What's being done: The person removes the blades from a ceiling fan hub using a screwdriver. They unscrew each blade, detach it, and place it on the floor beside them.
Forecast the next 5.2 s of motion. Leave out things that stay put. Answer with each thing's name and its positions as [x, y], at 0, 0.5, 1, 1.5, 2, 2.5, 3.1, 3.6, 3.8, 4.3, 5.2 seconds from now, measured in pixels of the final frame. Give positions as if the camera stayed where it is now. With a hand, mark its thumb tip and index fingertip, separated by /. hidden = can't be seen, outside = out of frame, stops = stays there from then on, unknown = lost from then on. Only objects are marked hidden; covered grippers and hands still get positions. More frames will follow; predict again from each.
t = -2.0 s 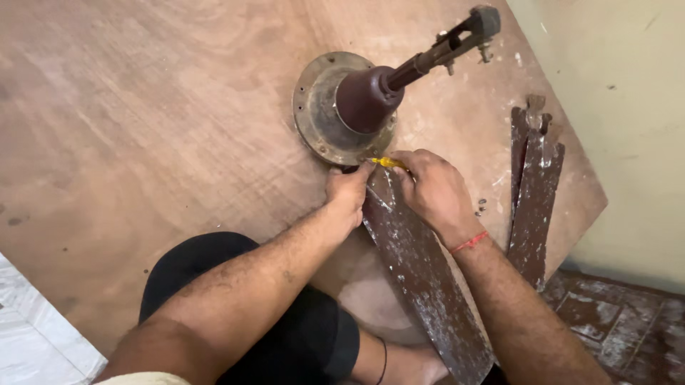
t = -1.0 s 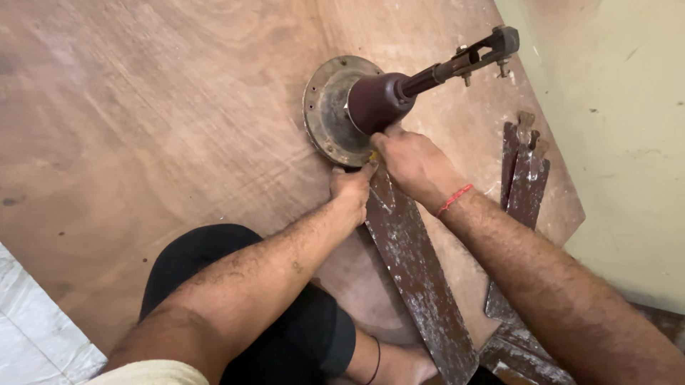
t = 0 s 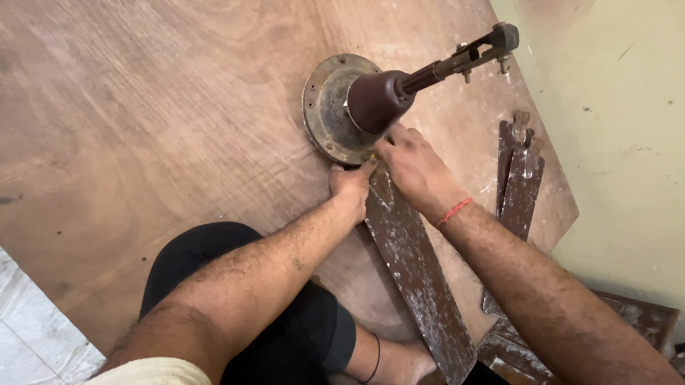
yellow screwdriver: [375, 156] [397, 152] [397, 150] [396, 150] [395, 151] [392, 150] [392, 155] [387, 157] [384, 157] [382, 154] [405, 152]
right hand: [391, 162]/[381, 148] [403, 154]/[403, 148] [407, 151]/[403, 146] [400, 150]/[412, 152] [406, 149]/[409, 147] [406, 152]/[397, 145] [405, 162]/[395, 152] [390, 163]/[392, 154] [385, 161]/[387, 152] [397, 156]/[394, 145] [416, 162]/[412, 145]

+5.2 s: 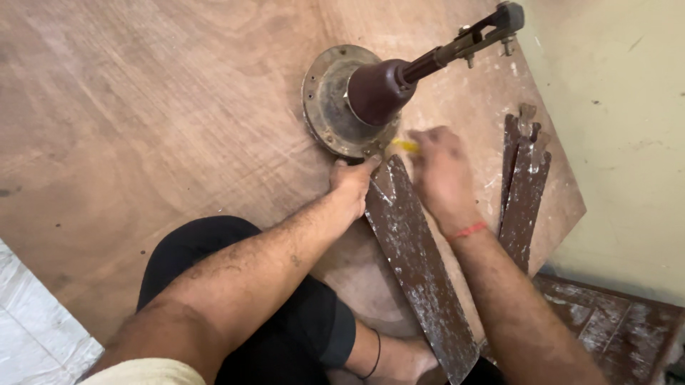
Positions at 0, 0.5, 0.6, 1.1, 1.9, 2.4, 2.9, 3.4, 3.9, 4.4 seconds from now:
yellow screwdriver: [405, 145] [429, 196] [429, 192] [436, 208] stops
brown paint-speckled fan blade: [417, 265] [417, 266] [415, 265] [398, 271] [393, 272] stops
left hand: [378, 155]/[361, 156] [380, 160]/[358, 157] [379, 159]/[358, 156] [372, 162]/[355, 159] [368, 173]/[354, 168] stops
right hand: [416, 156]/[413, 138] [430, 202]/[437, 200] [430, 193]/[437, 192] [366, 152]/[378, 157] [370, 155]/[377, 155] [374, 156]/[374, 150] [370, 157]/[378, 152] [375, 161]/[377, 144] [377, 161]/[372, 154] [372, 156]/[368, 151]

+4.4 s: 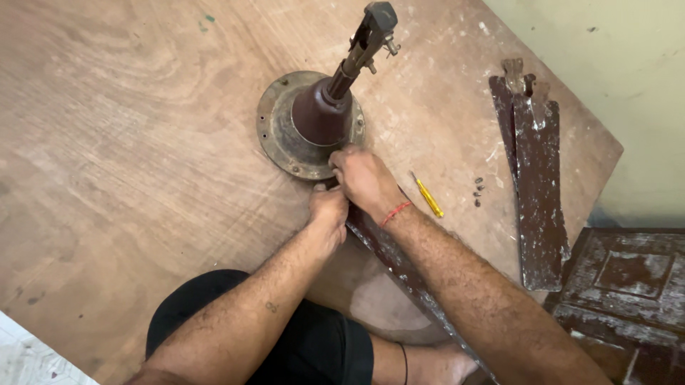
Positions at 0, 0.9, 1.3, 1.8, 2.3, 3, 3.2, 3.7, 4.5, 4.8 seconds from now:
brown paint-speckled fan blade: [406, 274] [417, 260] [418, 260] [406, 265] stops
right hand: [338, 170]/[334, 166] [464, 193]/[463, 189] [439, 185]/[441, 174] [348, 162]/[359, 160] [350, 162]/[350, 155] [353, 162]/[349, 153] [351, 159]/[349, 153] [350, 162]/[345, 155] [350, 159]/[355, 151] [354, 161]/[346, 152]

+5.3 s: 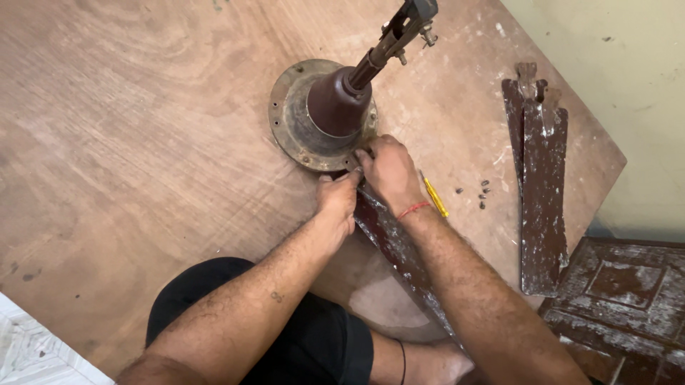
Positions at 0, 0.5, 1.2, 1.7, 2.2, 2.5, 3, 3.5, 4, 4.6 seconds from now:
brown paint-speckled fan blade: [411, 265] [412, 265] [411, 264] [411, 263] [413, 261] [414, 262] [420, 262] [434, 262] [470, 229] [549, 189]
small dark screw: hidden hidden hidden hidden hidden hidden [452, 191] [468, 211] [459, 207] [448, 202]
left hand: [360, 166]/[352, 167] [358, 167]/[347, 166] [358, 167]/[343, 168] [357, 167]/[348, 166] [355, 165]/[345, 165] [358, 165]/[347, 164] [355, 168]/[353, 171] [355, 163]/[357, 171] [367, 151]/[374, 156] [383, 206]/[376, 201]
right hand: [358, 153]/[363, 146] [358, 151]/[360, 147] [364, 157]/[356, 149] [362, 151]/[361, 146] [358, 149]/[367, 139] [359, 148]/[363, 144] [449, 192]/[453, 187] [464, 221]/[474, 204] [459, 297]/[473, 219] [506, 208]/[553, 191]

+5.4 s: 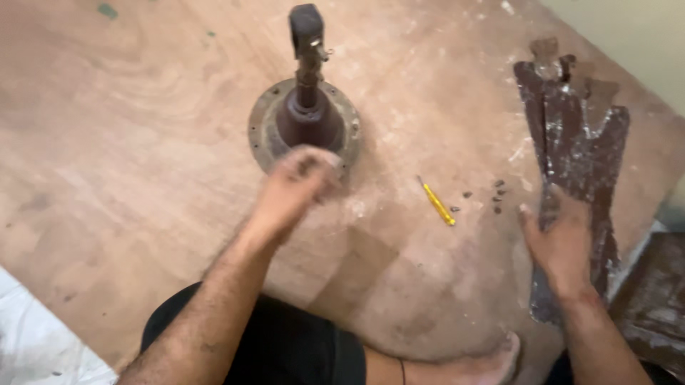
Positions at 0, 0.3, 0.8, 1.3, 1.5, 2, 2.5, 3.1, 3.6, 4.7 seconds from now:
brown paint-speckled fan blade: [579, 195] [566, 206] [566, 206] [566, 206] [566, 206] [566, 206] [566, 206] [566, 206] [566, 199] [387, 272]
ceiling fan hub with downrod: [305, 130] [301, 129] [294, 137] [293, 128] [293, 127] [293, 129] [293, 118] [289, 116] [293, 114] [285, 116]
left hand: [325, 169]/[332, 166] [225, 131]/[222, 131] [249, 166]/[239, 158] [261, 166]/[277, 164] [265, 171]/[279, 165] [302, 170]/[287, 163] [302, 163]/[300, 154] [298, 159]/[303, 154] [303, 158]/[301, 149] [296, 159]/[305, 161]
right hand: [521, 214]/[551, 194] [430, 282]/[438, 274] [428, 259]/[445, 277] [429, 257]/[444, 276] [428, 255]/[444, 275] [424, 253]/[441, 275] [426, 253]/[442, 274] [498, 220]/[511, 215] [525, 227]/[590, 213] [413, 344]/[434, 276]

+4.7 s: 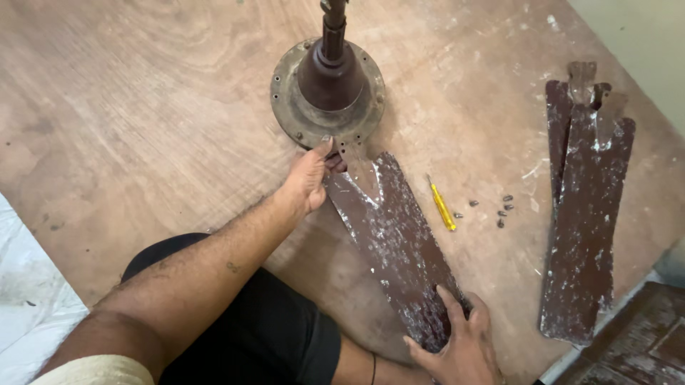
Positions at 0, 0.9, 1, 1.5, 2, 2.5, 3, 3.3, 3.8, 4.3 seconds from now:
brown paint-speckled fan blade: [401, 257] [395, 252] [395, 253] [395, 251] [396, 249] [398, 248] [399, 249] [399, 248] [413, 268] [412, 261]
left hand: [330, 135]/[337, 140] [336, 140]/[341, 142] [336, 140]/[341, 141] [339, 141]/[343, 144] [338, 138]/[343, 144] [340, 139]/[345, 144] [340, 139]/[344, 144] [345, 143]/[347, 147] [348, 144]/[350, 144] [349, 140]/[352, 144]
right hand: [408, 339]/[444, 277] [400, 332]/[437, 274] [401, 333]/[438, 275] [400, 335]/[438, 276] [403, 335]/[440, 276] [405, 334]/[441, 274] [405, 333]/[442, 275] [405, 333]/[441, 273] [487, 263]/[495, 244] [464, 219]/[461, 209]

